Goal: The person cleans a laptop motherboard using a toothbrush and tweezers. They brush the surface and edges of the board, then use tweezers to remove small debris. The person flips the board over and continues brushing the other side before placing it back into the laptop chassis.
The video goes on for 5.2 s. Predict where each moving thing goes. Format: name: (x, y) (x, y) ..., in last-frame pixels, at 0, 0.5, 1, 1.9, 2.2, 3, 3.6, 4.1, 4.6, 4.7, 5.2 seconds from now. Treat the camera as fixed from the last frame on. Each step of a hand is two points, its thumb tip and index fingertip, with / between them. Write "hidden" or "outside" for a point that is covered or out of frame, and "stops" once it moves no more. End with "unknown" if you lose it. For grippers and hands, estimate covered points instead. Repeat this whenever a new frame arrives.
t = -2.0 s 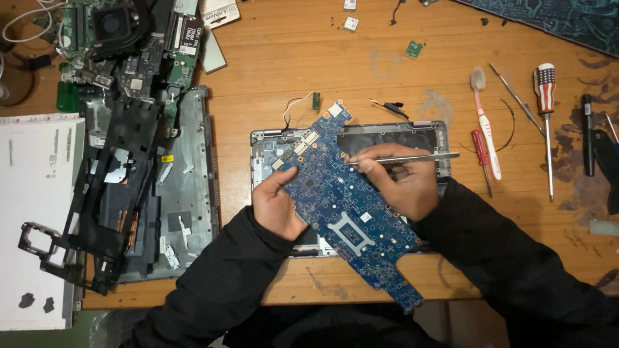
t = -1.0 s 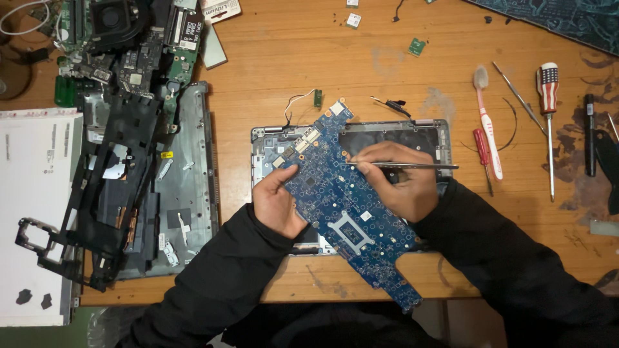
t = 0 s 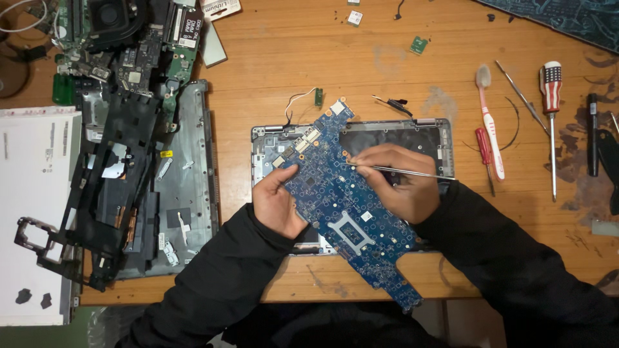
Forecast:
metal tweezers: (401, 171) (406, 166) (404, 169) (404, 167) (401, 167) (400, 167) (402, 166) (405, 163) (402, 165) (401, 165) (412, 152)
right hand: (362, 171)/(362, 167) (368, 167)/(364, 164) (364, 168)/(362, 165) (365, 168)/(362, 166) (364, 168)/(361, 164) (361, 170)/(358, 165) (364, 167)/(361, 164) (364, 165)/(363, 162) (362, 165)/(361, 163) (362, 165)/(361, 163) (375, 157)/(373, 145)

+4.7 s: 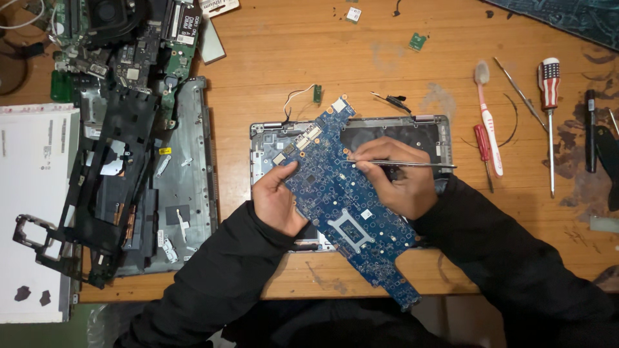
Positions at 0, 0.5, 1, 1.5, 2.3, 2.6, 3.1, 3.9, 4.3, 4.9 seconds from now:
blue laptop motherboard: (344, 205) (345, 203) (344, 204) (343, 204) (344, 203) (343, 203) (342, 202) (344, 201) (315, 174) (289, 149)
metal tweezers: (400, 163) (412, 150) (432, 135) (443, 124) (569, 70) (575, 60) (585, 50) (533, 63) (516, 78) (509, 89)
left hand: (293, 162)/(324, 151) (293, 162)/(325, 150) (293, 162)/(323, 150) (291, 162)/(323, 149) (293, 161)/(325, 148) (292, 161)/(327, 148) (292, 161)/(326, 147) (284, 159)/(322, 144) (234, 149)/(265, 118) (197, 143)/(222, 109)
right hand: (361, 163)/(360, 162) (374, 155)/(372, 143) (399, 134)/(398, 124) (413, 122)/(411, 115) (552, 57)/(531, 63) (528, 52)/(541, 62) (537, 43)/(546, 57) (490, 66)/(511, 80) (499, 81)/(522, 94) (456, 97)/(463, 95)

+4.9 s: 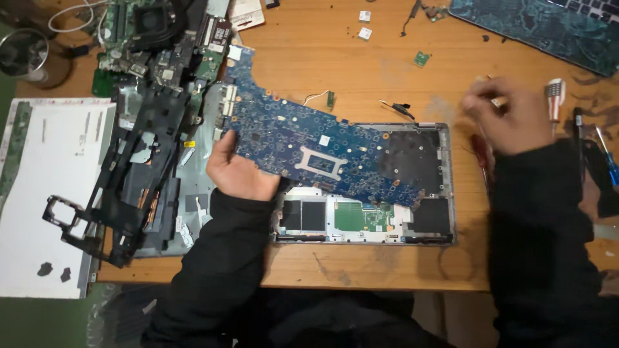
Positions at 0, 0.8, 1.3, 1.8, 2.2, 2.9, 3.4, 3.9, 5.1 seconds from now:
blue laptop motherboard: (309, 142) (324, 124) (330, 120) (329, 119) (330, 117) (329, 165) (342, 160) (343, 159) (364, 173)
metal tweezers: (514, 99) (506, 110) stops
left hand: (229, 130)/(254, 103) (202, 129)/(245, 97) (204, 128)/(250, 97) (208, 128)/(246, 96) (195, 130)/(249, 92) (199, 123)/(265, 95) (233, 131)/(298, 110) (241, 134)/(301, 110) (178, 128)/(241, 82)
right hand: (465, 104)/(471, 104) (428, 153)/(421, 155) (438, 140)/(429, 149) (435, 138)/(428, 146) (432, 140)/(430, 142) (446, 137)/(443, 130) (455, 126)/(458, 117) (457, 121)/(458, 111) (461, 131)/(461, 119)

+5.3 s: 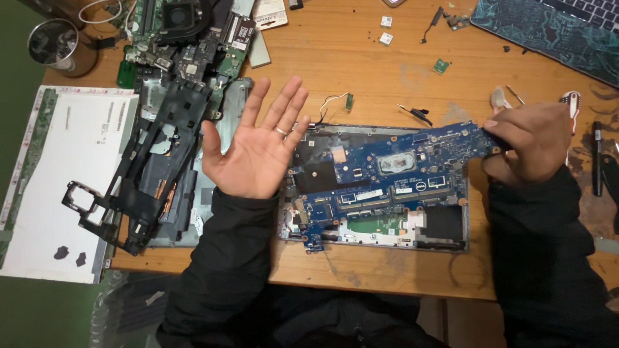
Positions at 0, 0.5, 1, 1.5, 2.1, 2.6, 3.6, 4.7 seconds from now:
blue laptop motherboard: (384, 176) (394, 167) (441, 93) (462, 76) (455, 83) (411, 110) (329, 96) (360, 108)
left hand: (203, 123)/(268, 79) (205, 129)/(263, 80) (316, 136)/(286, 86) (323, 145)/(292, 90) (164, 121)/(194, 85) (226, 114)/(264, 89) (253, 134)/(278, 112) (269, 133)/(304, 117)
right hand: (489, 139)/(492, 127) (494, 129)/(507, 114) (556, 106)/(563, 81) (540, 80)/(558, 65) (539, 85)/(551, 72) (514, 106)/(527, 94) (594, 106)/(599, 108) (475, 127)/(491, 122)

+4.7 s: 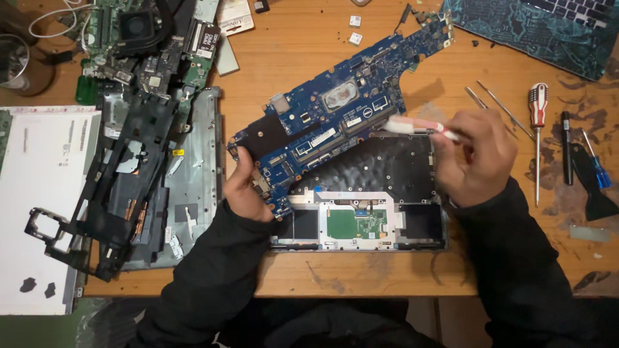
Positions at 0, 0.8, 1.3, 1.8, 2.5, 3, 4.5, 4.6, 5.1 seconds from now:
blue laptop motherboard: (329, 114) (336, 119) (338, 124) (329, 115) (324, 113) (324, 112) (336, 126) stops
pink and white toothbrush: (440, 129) (444, 114) (412, 137) (451, 129) (441, 136) (438, 128) (427, 146) (443, 138) (426, 153)
left hand: (237, 145)/(272, 126) (247, 157)/(279, 136) (246, 153)/(279, 135) (232, 150)/(267, 129) (231, 141)/(271, 122) (231, 142)/(272, 123) (242, 145)/(279, 131) stops
right hand: (441, 129)/(455, 123) (447, 124)/(449, 122) (439, 142)/(429, 135) (471, 133)/(467, 129) (457, 140)/(456, 138) (444, 132)/(447, 131) (442, 146)/(446, 144) (448, 142)/(453, 136) (439, 152)/(442, 149)

